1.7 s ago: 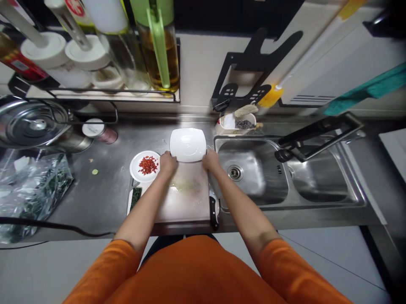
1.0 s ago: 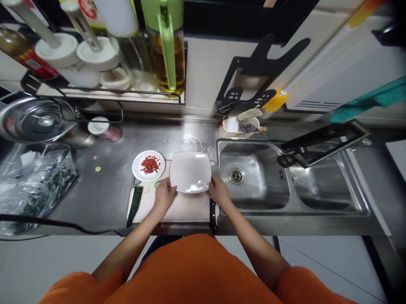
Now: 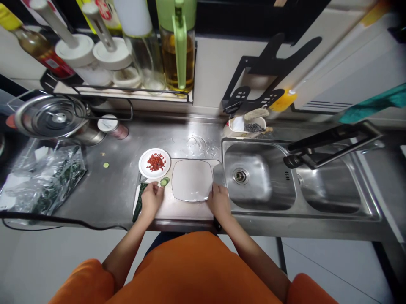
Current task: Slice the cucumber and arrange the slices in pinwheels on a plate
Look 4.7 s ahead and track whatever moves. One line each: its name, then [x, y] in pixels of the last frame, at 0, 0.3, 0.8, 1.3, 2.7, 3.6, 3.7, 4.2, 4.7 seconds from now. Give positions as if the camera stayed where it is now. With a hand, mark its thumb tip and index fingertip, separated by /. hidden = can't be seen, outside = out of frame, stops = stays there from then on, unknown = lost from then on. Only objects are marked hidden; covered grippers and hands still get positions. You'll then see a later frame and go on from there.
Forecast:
thin cucumber slice: hidden hidden [156, 185] [183, 185] [195, 165] stops
left hand: [163, 186]/[160, 184] [163, 183]/[160, 183] [162, 183]/[160, 185] [183, 183]/[180, 184] [191, 168]/[195, 165] [190, 172]/[194, 164] stops
right hand: [214, 193]/[213, 184] [211, 194]/[210, 185] [209, 193]/[207, 185] [191, 182]/[186, 179] [197, 166]/[198, 164] [197, 177]/[194, 170] stops

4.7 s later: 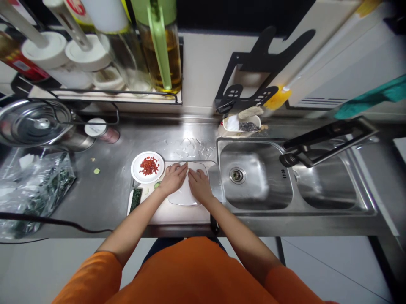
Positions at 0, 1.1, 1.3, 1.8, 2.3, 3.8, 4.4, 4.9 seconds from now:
thin cucumber slice: hidden hidden [155, 189] [184, 183] [188, 180] [187, 168] stops
left hand: [185, 175]/[189, 167] [153, 189]/[154, 188] [159, 188]/[158, 188] [183, 182]/[182, 182] [186, 179]/[186, 177] [183, 170]/[183, 167] [183, 170]/[183, 170] [183, 169]/[184, 170]
right hand: [191, 180]/[188, 173] [191, 194]/[188, 189] [190, 191]/[185, 187] [186, 181]/[184, 182] [191, 179]/[189, 180] [192, 163]/[192, 166] [192, 165]/[193, 166] [194, 170]/[191, 167]

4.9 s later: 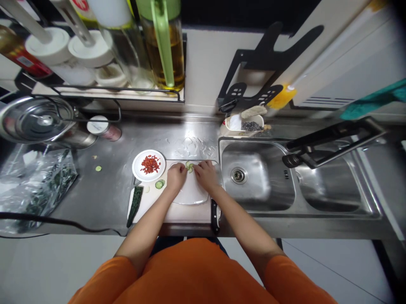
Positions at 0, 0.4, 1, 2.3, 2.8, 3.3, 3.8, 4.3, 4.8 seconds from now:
thin cucumber slice: hidden hidden hidden hidden hidden [155, 189] [180, 187] [195, 186] [201, 181]
left hand: [184, 168]/[185, 169] [158, 181]/[157, 177] [157, 186]/[156, 183] [156, 186]/[156, 184] [156, 185]/[156, 186] [158, 187]/[157, 186] [178, 182]/[180, 186] [194, 186]/[194, 182] [198, 182]/[198, 182]
right hand: [196, 169]/[192, 167] [198, 180]/[195, 178] [194, 192]/[191, 190] [190, 194]/[188, 194] [189, 194]/[187, 194] [185, 191]/[183, 192] [184, 186]/[182, 187] [200, 186]/[198, 186] [206, 177]/[205, 179]

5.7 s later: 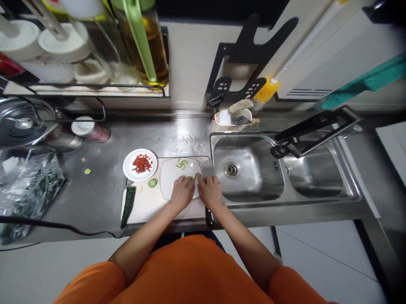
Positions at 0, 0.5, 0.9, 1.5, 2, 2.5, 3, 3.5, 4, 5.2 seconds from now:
left hand: [194, 186]/[195, 179] [194, 186]/[195, 179] [194, 186]/[195, 179] [154, 184]/[154, 179] [149, 184]/[148, 183] [148, 185]/[148, 184] [147, 186]/[147, 185] [147, 186]/[146, 187] [145, 189]/[144, 187] [190, 185]/[189, 182]
right hand: [200, 185]/[198, 175] [200, 184]/[199, 174] [200, 184]/[199, 175] [199, 188]/[197, 180] [192, 192]/[191, 186] [191, 192]/[190, 189] [188, 193]/[187, 190] [185, 194]/[184, 192] [184, 194]/[183, 192] [195, 189]/[193, 191]

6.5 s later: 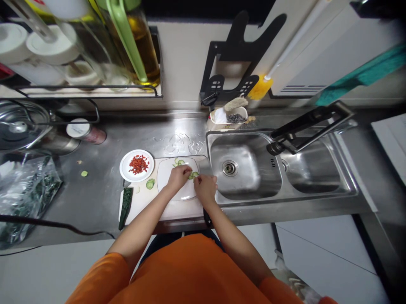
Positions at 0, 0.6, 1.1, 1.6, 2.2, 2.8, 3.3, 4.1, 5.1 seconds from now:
thin cucumber slice: hidden hidden hidden hidden hidden [149, 185] [169, 187] [172, 189] [179, 190]
left hand: [188, 172]/[192, 171] [189, 172]/[192, 173] [189, 172]/[191, 173] [158, 177]/[158, 176] [148, 187]/[147, 185] [152, 185]/[150, 185] [168, 187]/[166, 186] [171, 186]/[171, 186] [175, 188]/[178, 186]
right hand: [198, 177]/[197, 181] [197, 177]/[198, 179] [197, 178]/[198, 179] [200, 184]/[201, 186] [189, 192]/[191, 193] [186, 193]/[188, 194] [178, 188]/[173, 182] [176, 188]/[175, 189] [183, 191]/[182, 198]

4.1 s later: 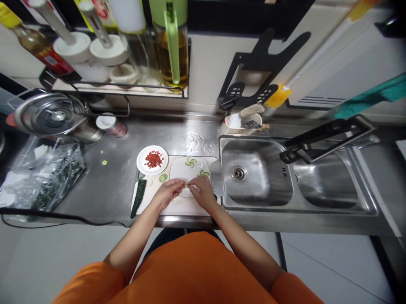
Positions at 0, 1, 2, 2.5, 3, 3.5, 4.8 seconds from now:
thin cucumber slice: hidden hidden hidden hidden hidden [164, 177] [180, 187]
left hand: [184, 182]/[184, 183] [186, 186]/[189, 184] [187, 190]/[192, 189] [186, 192]/[191, 189] [185, 193]/[191, 189] [162, 182]/[166, 178] [180, 185]/[176, 185]
right hand: [189, 184]/[187, 186] [194, 190]/[192, 195] [195, 202]/[189, 194] [194, 203]/[188, 196] [193, 204]/[188, 196] [194, 203]/[190, 195] [188, 187]/[184, 182]

